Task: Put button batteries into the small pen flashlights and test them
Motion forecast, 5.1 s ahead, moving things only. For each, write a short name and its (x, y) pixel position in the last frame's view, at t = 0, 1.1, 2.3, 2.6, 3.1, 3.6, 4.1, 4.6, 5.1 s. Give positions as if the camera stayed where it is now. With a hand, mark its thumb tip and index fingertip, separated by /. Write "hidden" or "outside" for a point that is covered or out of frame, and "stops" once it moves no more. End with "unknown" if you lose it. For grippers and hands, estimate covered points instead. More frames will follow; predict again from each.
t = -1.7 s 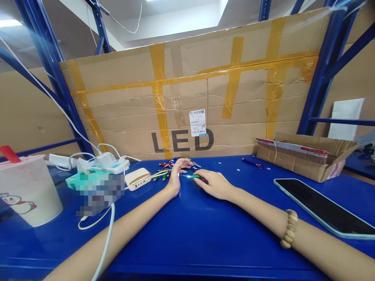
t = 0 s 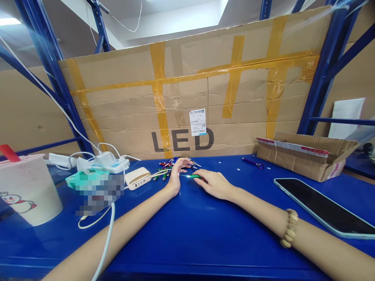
green pen flashlight: (197, 176) (215, 158) (248, 160) stops
black pen flashlight: hidden hidden (195, 167) (199, 168) (197, 170) (196, 175) stops
left hand: (182, 160)/(191, 162) (182, 160)/(190, 162) (190, 170)/(190, 170) (192, 168)/(194, 167) (190, 171)/(193, 171) (179, 159)/(189, 160) (180, 161)/(190, 162) stops
right hand: (196, 179)/(191, 177) (219, 163)/(215, 162) (203, 171)/(199, 165) (198, 171)/(193, 169) (198, 169)/(194, 173) (196, 174)/(189, 174) stops

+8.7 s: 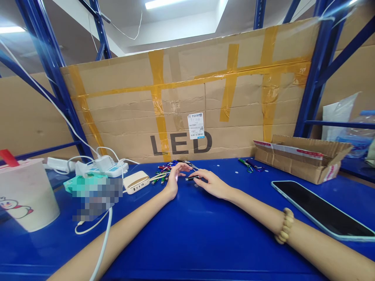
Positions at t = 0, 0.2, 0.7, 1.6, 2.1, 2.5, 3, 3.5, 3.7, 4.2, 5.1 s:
left hand: (180, 164)/(189, 167) (180, 165)/(189, 167) (180, 165)/(189, 168) (176, 175)/(179, 173) (189, 181)/(198, 179) (194, 175)/(194, 173) (193, 174)/(192, 173) (183, 167)/(186, 163) (179, 164)/(187, 163) stops
right hand: (195, 179)/(188, 179) (195, 179)/(188, 178) (196, 175)/(187, 178) (229, 162)/(229, 160) (204, 173)/(200, 172) (194, 178)/(191, 177) (195, 175)/(189, 170) (197, 174)/(191, 173) (198, 174)/(191, 172) (196, 175)/(190, 173) (196, 176)/(189, 175)

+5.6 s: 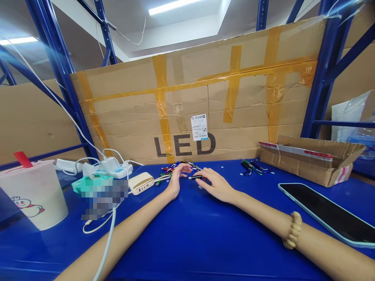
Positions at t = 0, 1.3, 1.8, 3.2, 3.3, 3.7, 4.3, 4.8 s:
black pen flashlight: (197, 176) (198, 178) (199, 177) (235, 166) (245, 163) hidden hidden hidden
left hand: (182, 165)/(191, 167) (183, 165)/(192, 168) (183, 165)/(192, 168) (185, 176)/(184, 172) (183, 176)/(180, 172) (173, 175)/(172, 172) (187, 175)/(183, 177) (197, 175)/(193, 177)
right hand: (198, 179)/(193, 178) (198, 180)/(191, 178) (199, 178)/(195, 177) (234, 169)/(231, 170) (240, 168)/(239, 169) (223, 167)/(219, 166) (214, 174)/(209, 174) (199, 184)/(194, 175)

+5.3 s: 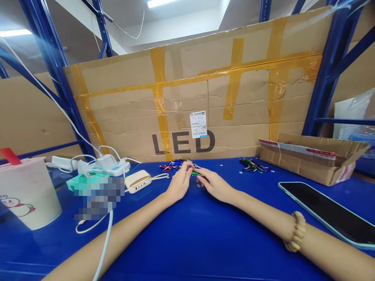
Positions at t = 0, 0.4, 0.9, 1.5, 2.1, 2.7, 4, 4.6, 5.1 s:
green pen flashlight: (196, 174) (197, 174) (195, 177) (196, 178) (195, 177) (195, 178) (195, 179) (195, 179) (228, 167)
left hand: (192, 168)/(194, 169) (193, 168)/(194, 169) (179, 162)/(189, 162) (178, 162)/(190, 164) (177, 161)/(189, 164) (178, 162)/(190, 164) (179, 162)/(190, 165) (181, 162)/(192, 166) (182, 174)/(182, 171)
right hand: (198, 176)/(189, 172) (197, 176)/(191, 175) (198, 177)/(192, 178) (198, 181)/(194, 180) (198, 178)/(193, 179) (198, 179)/(193, 180) (196, 181)/(193, 181) (197, 180)/(193, 182) (231, 168)/(230, 167)

